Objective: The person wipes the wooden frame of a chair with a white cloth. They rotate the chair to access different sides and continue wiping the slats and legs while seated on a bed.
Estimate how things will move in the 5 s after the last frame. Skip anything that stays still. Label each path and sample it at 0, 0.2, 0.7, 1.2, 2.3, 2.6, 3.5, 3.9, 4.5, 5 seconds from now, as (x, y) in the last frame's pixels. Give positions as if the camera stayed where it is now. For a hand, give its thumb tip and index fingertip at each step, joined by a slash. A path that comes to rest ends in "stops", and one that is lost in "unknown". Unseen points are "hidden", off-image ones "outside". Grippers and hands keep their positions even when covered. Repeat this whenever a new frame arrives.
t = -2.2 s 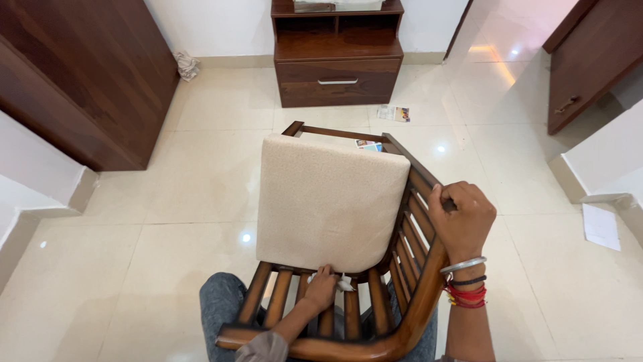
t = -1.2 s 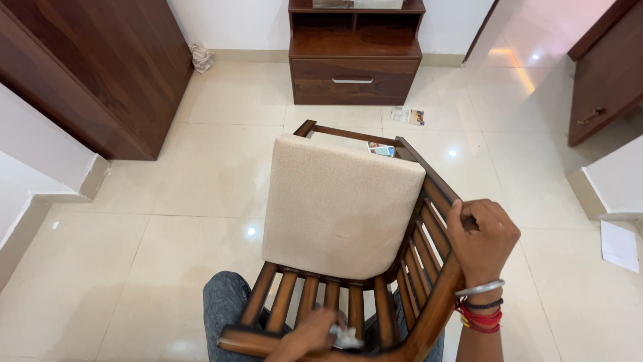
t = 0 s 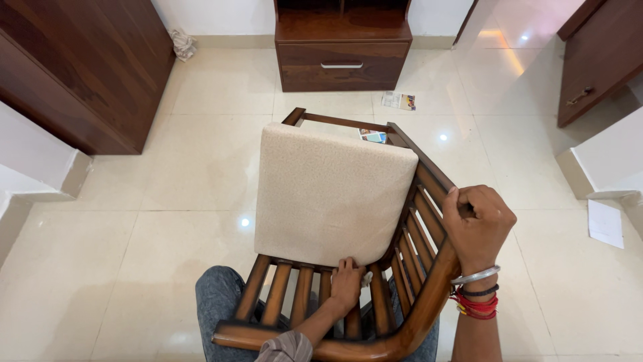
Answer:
white wiping cloth: (365, 277) (365, 285) (365, 280) (364, 274) (377, 304) (375, 263) (382, 276) (392, 291) (383, 331) (361, 345)
left hand: (356, 284)/(363, 274) (354, 293)/(357, 285) (352, 287)/(359, 279) (351, 279)/(357, 271) (372, 304)/(375, 293) (370, 269)/(370, 258) (368, 278)/(376, 269) (382, 295)/(390, 285) (378, 336)/(387, 320) (343, 354)/(357, 334)

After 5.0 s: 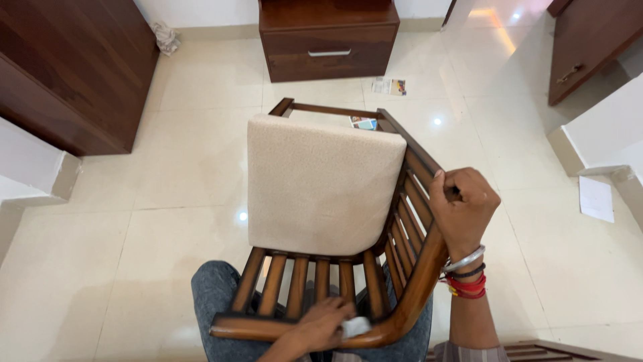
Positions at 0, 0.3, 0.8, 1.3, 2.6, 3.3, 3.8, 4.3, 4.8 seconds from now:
wooden slatted chair with beige cushion: (340, 219) (338, 216) (331, 215) (333, 216) (329, 210) (332, 213) stops
white wiping cloth: (355, 326) (364, 336) (291, 323) (238, 304) (264, 255) (268, 253) (249, 306) (271, 260) (285, 280)
left hand: (337, 335)/(350, 316) (350, 338)/(365, 329) (275, 331)/(288, 318) (226, 308)/(233, 296) (259, 261)/(264, 251) (265, 252)/(267, 249) (236, 303)/(250, 300) (261, 264)/(269, 255) (279, 281)/(282, 268)

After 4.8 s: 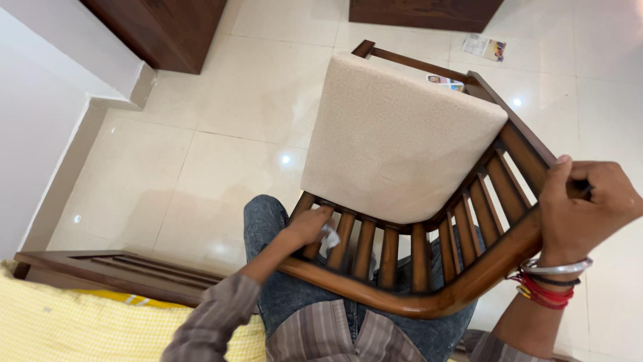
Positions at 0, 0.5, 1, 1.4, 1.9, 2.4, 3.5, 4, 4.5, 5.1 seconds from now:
wooden slatted chair with beige cushion: (410, 181) (408, 178) (411, 180) (411, 185) (413, 184) (414, 182) (396, 190) (399, 189) (406, 187) (409, 181)
white wiping cloth: (330, 235) (331, 219) (338, 208) (333, 244) (336, 230) (359, 240) (351, 224) (352, 224) (351, 228) (343, 229)
left hand: (324, 234)/(330, 223) (321, 219)/(323, 211) (327, 208)/(330, 205) (327, 243)/(329, 233) (324, 227)/(328, 220) (345, 235)/(351, 227) (344, 228)/(351, 218) (343, 232)/(354, 219) (344, 234)/(353, 221) (338, 240)/(347, 214)
right hand: (566, 173)/(562, 187) (563, 169)/(559, 184) (568, 171)/(561, 184) (562, 174)/(558, 189) (568, 175)/(565, 192) (567, 171)/(565, 190) (367, 238)/(368, 225) (366, 239)/(369, 220) (369, 238)/(363, 221) (346, 241)/(346, 222)

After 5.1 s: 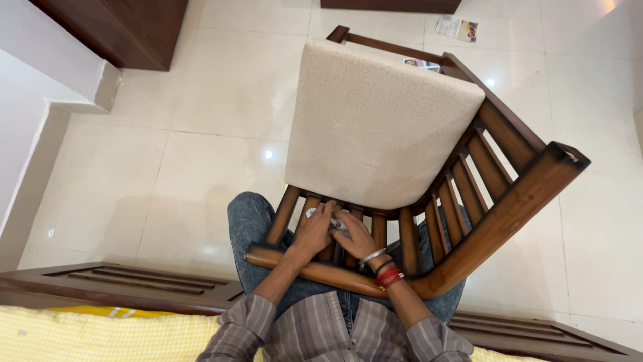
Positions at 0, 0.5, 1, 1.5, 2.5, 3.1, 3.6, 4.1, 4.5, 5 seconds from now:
white wiping cloth: (333, 220) (320, 218) (316, 250) (320, 247) (332, 220) (355, 254) (350, 224) (355, 221) (372, 259) (364, 244)
left hand: (329, 231)/(335, 205) (316, 243)/(320, 217) (308, 232)/(319, 206) (310, 226)/(321, 207) (315, 226)/(322, 203) (320, 230)/(325, 212) (337, 236)/(341, 219) (340, 228)/(343, 217) (337, 226)/(339, 218) (338, 223)/(338, 216)
right hand: (336, 231)/(335, 213) (337, 225)/(328, 208) (328, 260)/(326, 255) (329, 248)/(322, 240) (343, 223)/(332, 215) (365, 257)/(359, 249) (356, 234)/(349, 222) (362, 225)/(356, 218) (380, 262)/(382, 254) (372, 247)/(370, 238)

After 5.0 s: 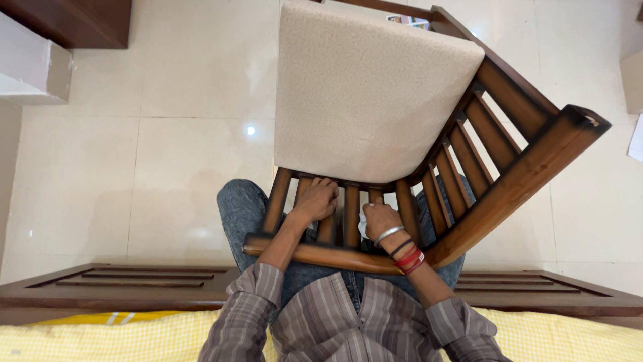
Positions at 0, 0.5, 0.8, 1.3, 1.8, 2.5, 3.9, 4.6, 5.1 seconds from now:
wooden slatted chair with beige cushion: (388, 138) (390, 140) (392, 137) (387, 136) (386, 137) (385, 136) (384, 133) (374, 128) (363, 129)
white wiping cloth: (364, 221) (333, 243) (270, 242) (262, 247) (366, 262) (408, 242) (313, 184) (275, 185) (270, 231)
left hand: (335, 203)/(335, 195) (329, 215)/(331, 197) (288, 204)/(294, 190) (289, 194)/(289, 171) (319, 213)/(320, 193) (318, 210)/(319, 194) (315, 215)/(312, 204) (257, 175)/(266, 182) (235, 208)/(231, 202)
right hand: (373, 223)/(369, 214) (344, 252)/(326, 237) (280, 248)/(260, 234) (275, 256)/(251, 242) (382, 275)/(364, 248) (409, 254)/(408, 240) (320, 180)/(319, 171) (280, 185)/(269, 181) (276, 240)/(258, 230)

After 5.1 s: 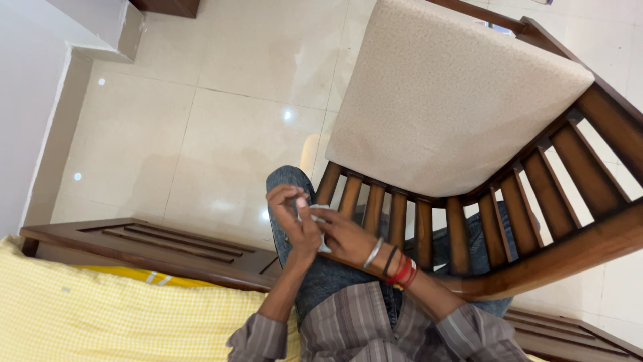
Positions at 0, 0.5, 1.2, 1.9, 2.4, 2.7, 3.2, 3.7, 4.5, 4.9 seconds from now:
white wiping cloth: (320, 223) (311, 209) (345, 244) (334, 231) (349, 232) (354, 180) (367, 185) (372, 205) (375, 205) (396, 216)
left hand: (302, 199)/(297, 190) (301, 208)/(297, 199) (341, 203)/(333, 179) (320, 189)/(314, 168) (333, 194)/(327, 177) (337, 199)/(329, 179) (336, 202)/(332, 187) (340, 215)/(340, 194) stops
right hand: (325, 234)/(309, 220) (317, 210)/(312, 199) (358, 244)/(340, 232) (347, 243)/(332, 223) (352, 234)/(341, 221) (358, 189)/(352, 176) (374, 194)/(367, 185) (376, 208)/(370, 198) (378, 216)/(369, 202) (403, 223)/(396, 212)

